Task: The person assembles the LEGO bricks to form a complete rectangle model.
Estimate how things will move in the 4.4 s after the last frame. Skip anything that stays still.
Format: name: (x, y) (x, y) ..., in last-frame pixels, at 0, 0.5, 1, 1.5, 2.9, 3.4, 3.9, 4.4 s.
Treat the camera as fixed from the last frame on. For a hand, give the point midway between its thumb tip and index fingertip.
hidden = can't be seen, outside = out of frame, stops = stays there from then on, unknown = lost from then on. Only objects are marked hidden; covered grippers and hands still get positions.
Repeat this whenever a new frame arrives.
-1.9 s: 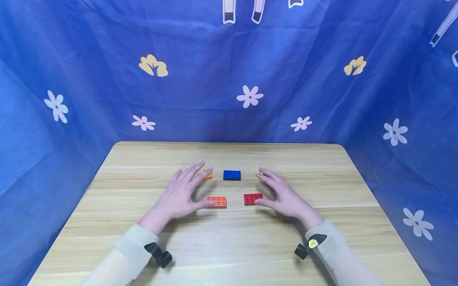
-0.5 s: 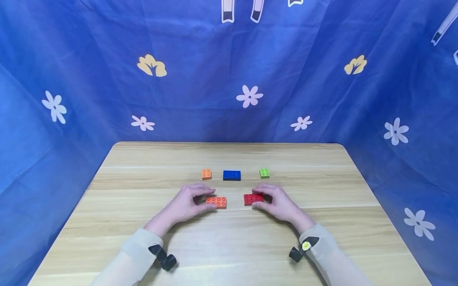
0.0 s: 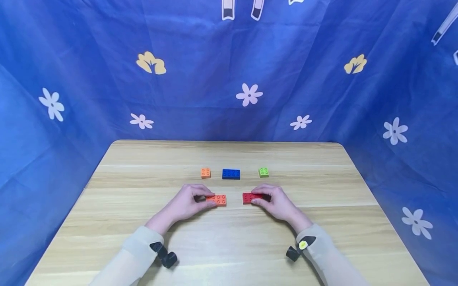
right hand: (240, 199) (235, 199) (234, 199) (231, 199) (223, 171) stops

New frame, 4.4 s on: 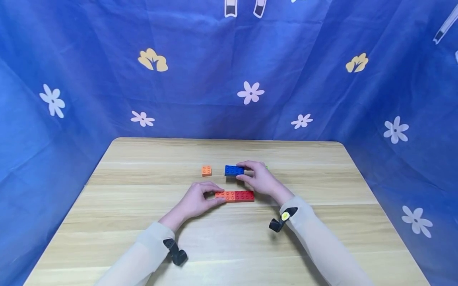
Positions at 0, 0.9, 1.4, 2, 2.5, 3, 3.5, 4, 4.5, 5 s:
long blue LEGO brick: (234, 171) (239, 180) (237, 188) (235, 192) stops
right hand: (224, 171) (229, 182) (227, 188) (226, 193) stops

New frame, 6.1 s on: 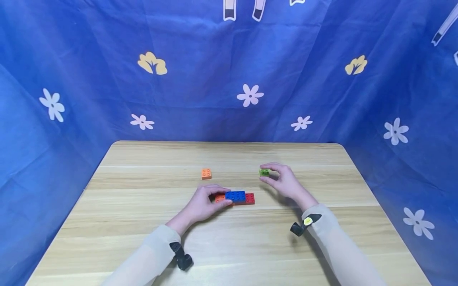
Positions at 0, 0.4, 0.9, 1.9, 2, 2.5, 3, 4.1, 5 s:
small lime green LEGO brick: (264, 172) (264, 173) (264, 172) (256, 177) (255, 178) (254, 181) (253, 187) (250, 195) (250, 195)
right hand: (248, 174) (252, 172) (251, 173) (242, 178) (241, 180) (239, 183) (239, 189) (236, 195) (235, 196)

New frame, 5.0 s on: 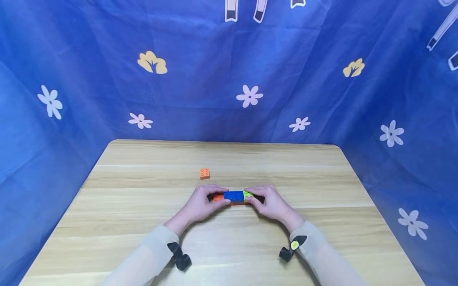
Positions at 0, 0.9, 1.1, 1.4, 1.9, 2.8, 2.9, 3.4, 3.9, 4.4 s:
small orange LEGO brick: (205, 173) (205, 173) (205, 173) (205, 173) (204, 173) (203, 174) (204, 176) (212, 186) (218, 194) (219, 196)
left hand: (216, 197) (212, 191) (202, 177) (194, 171) (196, 173) (195, 175) (195, 176) (204, 186) (209, 193) (211, 197)

